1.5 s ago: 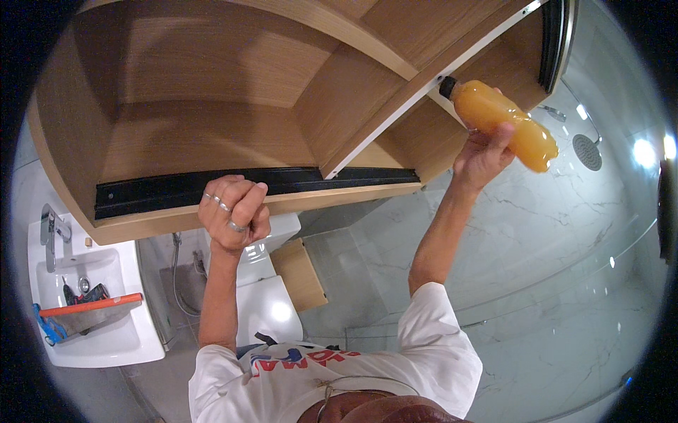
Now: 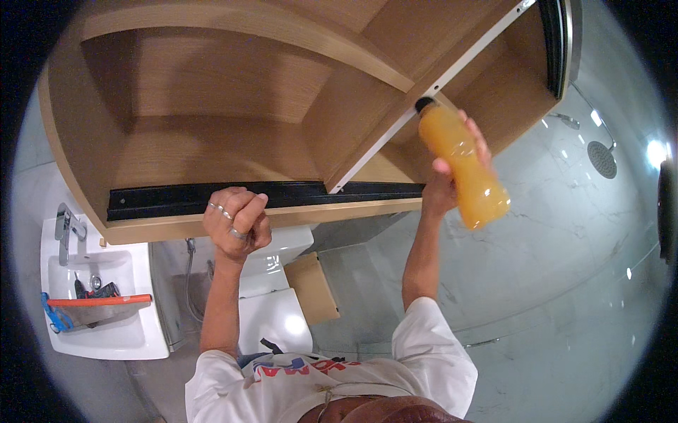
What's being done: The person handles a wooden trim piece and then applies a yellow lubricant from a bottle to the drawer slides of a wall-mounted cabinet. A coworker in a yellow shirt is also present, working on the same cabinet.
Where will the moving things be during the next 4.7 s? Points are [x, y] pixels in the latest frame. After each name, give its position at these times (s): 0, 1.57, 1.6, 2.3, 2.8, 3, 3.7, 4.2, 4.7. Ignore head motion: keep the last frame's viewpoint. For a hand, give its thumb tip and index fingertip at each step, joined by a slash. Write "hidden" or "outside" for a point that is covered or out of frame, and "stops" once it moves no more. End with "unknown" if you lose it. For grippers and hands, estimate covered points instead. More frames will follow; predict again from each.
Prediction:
plastic bottle of yellow lubricant with black cap: [462, 162] [425, 213] [422, 212] [375, 278] [358, 316] [347, 331] [472, 298] [445, 229] [487, 200]
left hand: [258, 207]/[263, 198] [252, 203]/[259, 195] [251, 202]/[258, 194] [377, 302]/[381, 260] [372, 338]/[351, 302] [357, 344]/[338, 313] [355, 307]/[359, 288] [215, 185]/[210, 161] [213, 201]/[210, 184]
right hand: [437, 163]/[472, 125] [434, 219]/[428, 196] [439, 222]/[424, 200] [395, 277]/[366, 265] [349, 332]/[359, 305] [347, 345]/[348, 314] [461, 297]/[482, 270] [460, 233]/[464, 201] [500, 204]/[503, 187]

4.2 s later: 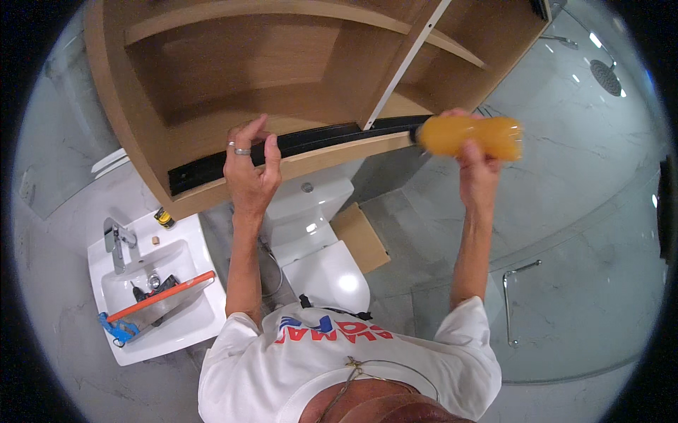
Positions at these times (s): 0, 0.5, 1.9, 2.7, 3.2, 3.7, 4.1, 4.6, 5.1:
plastic bottle of yellow lubricant with black cap: [468, 137] [499, 112] [485, 81] [504, 97] [481, 83] [479, 81] [453, 104] [432, 116] [429, 120]
left hand: [271, 137]/[265, 117] [271, 151]/[269, 133] [273, 161]/[278, 138] [276, 159]/[280, 141] [276, 162]/[279, 144] [278, 165]/[280, 146] [275, 165]/[278, 145] [270, 166]/[276, 145] [271, 160]/[280, 142]
right hand: [480, 137]/[478, 114] [509, 112]/[511, 100] [498, 84]/[495, 71] [520, 101]/[509, 78] [497, 86]/[489, 71] [493, 83]/[486, 70] [444, 108]/[471, 89] [420, 115]/[448, 89] [412, 130]/[448, 104]

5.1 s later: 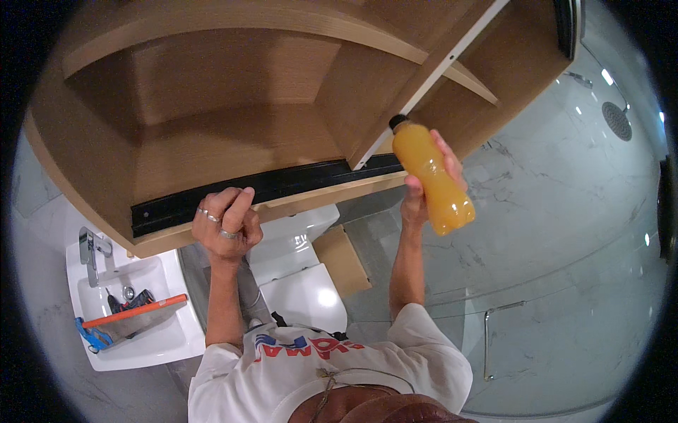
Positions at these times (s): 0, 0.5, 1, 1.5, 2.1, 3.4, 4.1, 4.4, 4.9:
plastic bottle of yellow lubricant with black cap: [431, 176] [458, 153] [430, 178] [407, 193] [419, 186] [390, 206] [432, 175] [423, 183] [442, 174]
left hand: [242, 203]/[250, 189] [237, 204]/[246, 187] [235, 203]/[245, 188] [230, 200]/[242, 188] [230, 197]/[243, 184] [228, 193]/[241, 182] [230, 193]/[242, 183] stops
right hand: [410, 186]/[457, 156] [436, 155]/[473, 124] [400, 183]/[448, 160] [382, 199]/[421, 179] [394, 195]/[438, 169] [362, 212]/[400, 194] [402, 181]/[448, 162] [394, 192]/[436, 168] [423, 183]/[448, 145]

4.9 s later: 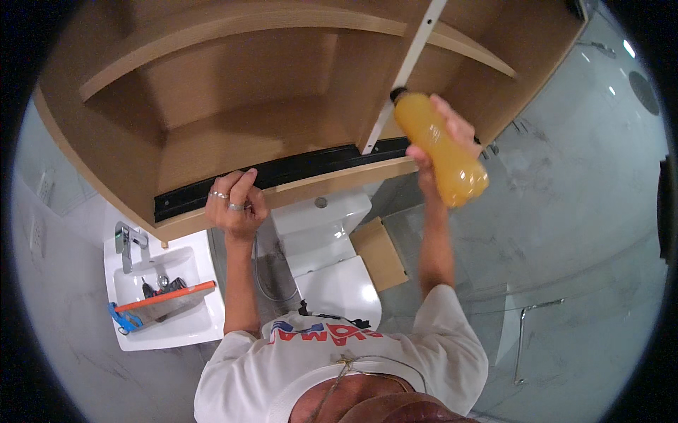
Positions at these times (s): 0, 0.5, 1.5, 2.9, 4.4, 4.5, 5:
plastic bottle of yellow lubricant with black cap: [440, 147] [472, 104] [437, 225] [374, 155] [222, 153] [223, 149] [225, 147]
left hand: [245, 182]/[251, 169] [245, 183]/[250, 172] [407, 264]/[396, 212] [387, 168]/[371, 124] [210, 155]/[229, 133] [213, 152]/[229, 132] [215, 151]/[231, 129]
right hand: [419, 159]/[444, 115] [437, 101]/[473, 68] [413, 250]/[427, 210] [430, 268]/[432, 209] unknown

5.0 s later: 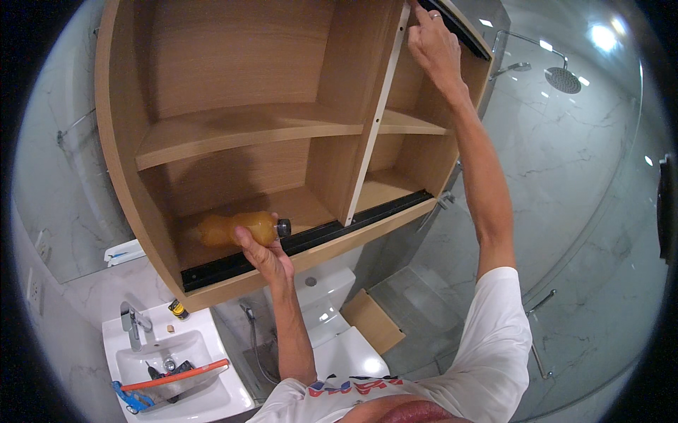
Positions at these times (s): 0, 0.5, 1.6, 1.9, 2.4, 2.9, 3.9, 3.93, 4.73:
plastic bottle of yellow lubricant with black cap: [242, 229] [246, 228] [248, 227] [248, 226] [275, 230] [302, 240] [308, 246] [308, 246] [257, 234]
left hand: [238, 231]/[242, 216] [243, 230]/[246, 215] [249, 228]/[251, 214] [247, 228]/[251, 214] [287, 234]/[268, 220] [316, 242]/[299, 227] [321, 250]/[301, 232] [321, 250]/[301, 232] [270, 236]/[252, 228]
right hand: [421, 30]/[421, 9] [420, 25]/outside [429, 34]/[419, 10] [438, 71]/[431, 49] [360, 285]/[355, 252] [373, 298]/[357, 259] [380, 306]/[355, 269] [379, 306]/[354, 268] [347, 283]/[324, 253]

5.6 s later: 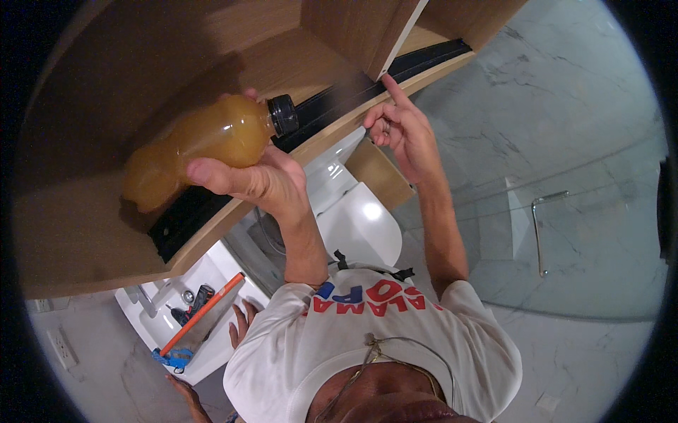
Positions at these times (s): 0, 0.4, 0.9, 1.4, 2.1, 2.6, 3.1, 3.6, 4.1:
plastic bottle of yellow lubricant with black cap: [207, 146] [208, 148] [210, 152] [212, 158] [212, 160] [210, 162] [209, 166] [210, 165] [212, 171]
left hand: [187, 183]/[193, 118] [187, 185]/[198, 114] [195, 189]/[197, 115] [196, 198]/[201, 117] [187, 192]/[191, 129] [187, 199]/[188, 132] [184, 204]/[185, 137] [183, 208]/[184, 138] [183, 221]/[182, 142]
right hand: [391, 104]/[385, 81] [384, 102]/[388, 81] [408, 105]/[405, 81] [405, 93]/[381, 77] [409, 100]/[386, 82] [397, 95]/[389, 79] [391, 96]/[376, 84] [414, 106]/[397, 79] [402, 92]/[379, 76]

